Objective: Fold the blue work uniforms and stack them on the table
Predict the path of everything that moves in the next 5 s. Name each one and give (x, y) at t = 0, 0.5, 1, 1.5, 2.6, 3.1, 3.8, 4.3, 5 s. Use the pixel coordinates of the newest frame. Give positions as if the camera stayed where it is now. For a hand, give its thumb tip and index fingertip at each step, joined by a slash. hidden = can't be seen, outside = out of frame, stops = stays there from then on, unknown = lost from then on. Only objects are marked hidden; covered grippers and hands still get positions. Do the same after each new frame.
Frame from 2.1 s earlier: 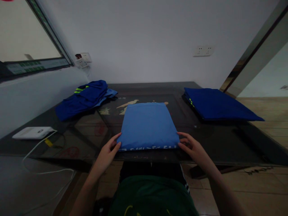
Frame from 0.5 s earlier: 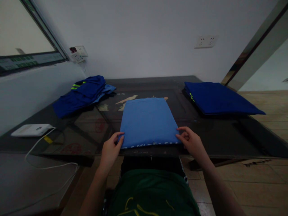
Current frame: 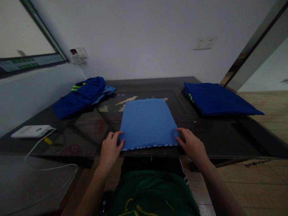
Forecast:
folded light blue work shirt: (148, 122) (148, 122) (148, 123) (147, 122) (147, 123) (147, 122) (147, 123) (147, 124) (150, 117)
left hand: (122, 138)/(122, 133) (149, 131)/(151, 123) (137, 132)/(136, 123) (145, 134)/(142, 123) (149, 145)/(148, 127) unknown
right hand: (178, 136)/(177, 130) (151, 131)/(151, 123) (163, 131)/(168, 122) (156, 132)/(160, 120) (153, 143)/(154, 126) (151, 143)/(150, 127) (183, 135)/(182, 126) (177, 130)/(175, 121) (180, 127)/(174, 115)

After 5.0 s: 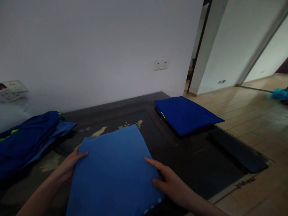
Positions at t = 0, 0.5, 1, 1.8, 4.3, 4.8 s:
folded light blue work shirt: (115, 171) (167, 113) (196, 81) (188, 102) (196, 148) (196, 148)
dark blue reflective-stripe work shirt: (25, 141) (25, 141) hidden hidden outside outside
left hand: (91, 150)/(88, 141) (128, 112)/(128, 105) (164, 80)/(164, 71) (163, 107)/(163, 102) (4, 166)/outside outside
right hand: (156, 183)/(146, 159) (192, 117)/(180, 105) (231, 84)/(221, 82) (202, 115)/(198, 111) unknown

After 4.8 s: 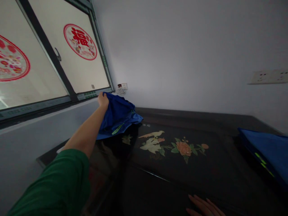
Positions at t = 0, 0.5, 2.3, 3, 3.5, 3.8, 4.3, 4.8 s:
dark blue reflective-stripe work shirt: (114, 114) (124, 105) outside outside outside outside outside outside
left hand: (105, 94)/(106, 94) (106, 41)/(107, 40) (149, 189)/(155, 177) (61, 209)/(70, 211) unknown

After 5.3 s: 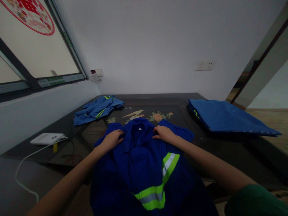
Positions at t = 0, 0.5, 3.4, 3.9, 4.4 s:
left hand: (123, 138)/(125, 135) (121, 130)/(121, 131) unknown
right hand: (154, 139)/(154, 134) (164, 133)/(164, 134) unknown

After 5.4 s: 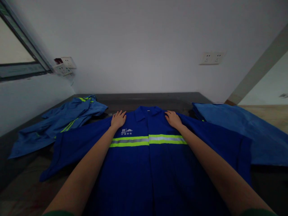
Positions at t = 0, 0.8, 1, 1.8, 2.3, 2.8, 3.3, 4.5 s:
dark blue reflective-stripe work shirt: (150, 165) (144, 168) (145, 167) (136, 166) (132, 171) (135, 168) (136, 165) (135, 163)
left hand: (125, 116)/(126, 112) (84, 119)/(88, 115) (65, 135)/(65, 132) (47, 133)/(54, 126) (120, 116)/(123, 112) (147, 118)/(149, 115) (149, 113)/(149, 110) (146, 109)/(144, 108)
right hand: (166, 116)/(165, 112) (156, 113)/(153, 111) (137, 113)/(135, 109) (125, 114)/(125, 109) (209, 128)/(206, 126) (225, 151)/(223, 144) (224, 156)/(216, 143) (220, 123)/(214, 119)

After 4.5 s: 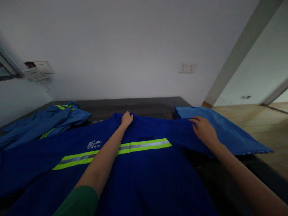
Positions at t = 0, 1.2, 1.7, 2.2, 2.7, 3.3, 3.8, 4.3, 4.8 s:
dark blue reflective-stripe work shirt: (119, 171) (123, 168) (126, 168) (127, 169) (121, 178) (121, 174) (122, 168) (123, 170) (122, 171)
left hand: (132, 114)/(130, 113) (135, 114)/(135, 110) (144, 119)/(142, 114) (145, 119)/(142, 114) (135, 121)/(139, 115) (85, 137)/(88, 131) (88, 124)/(89, 125) (89, 121)/(88, 124) (87, 120)/(83, 124)
right hand: (193, 124)/(189, 121) (149, 115)/(150, 116) (150, 116)/(153, 117) (147, 123)/(147, 119) (154, 124)/(155, 119) (100, 130)/(100, 127) (105, 120)/(106, 119) (105, 118)/(105, 116) (95, 129)/(96, 122)

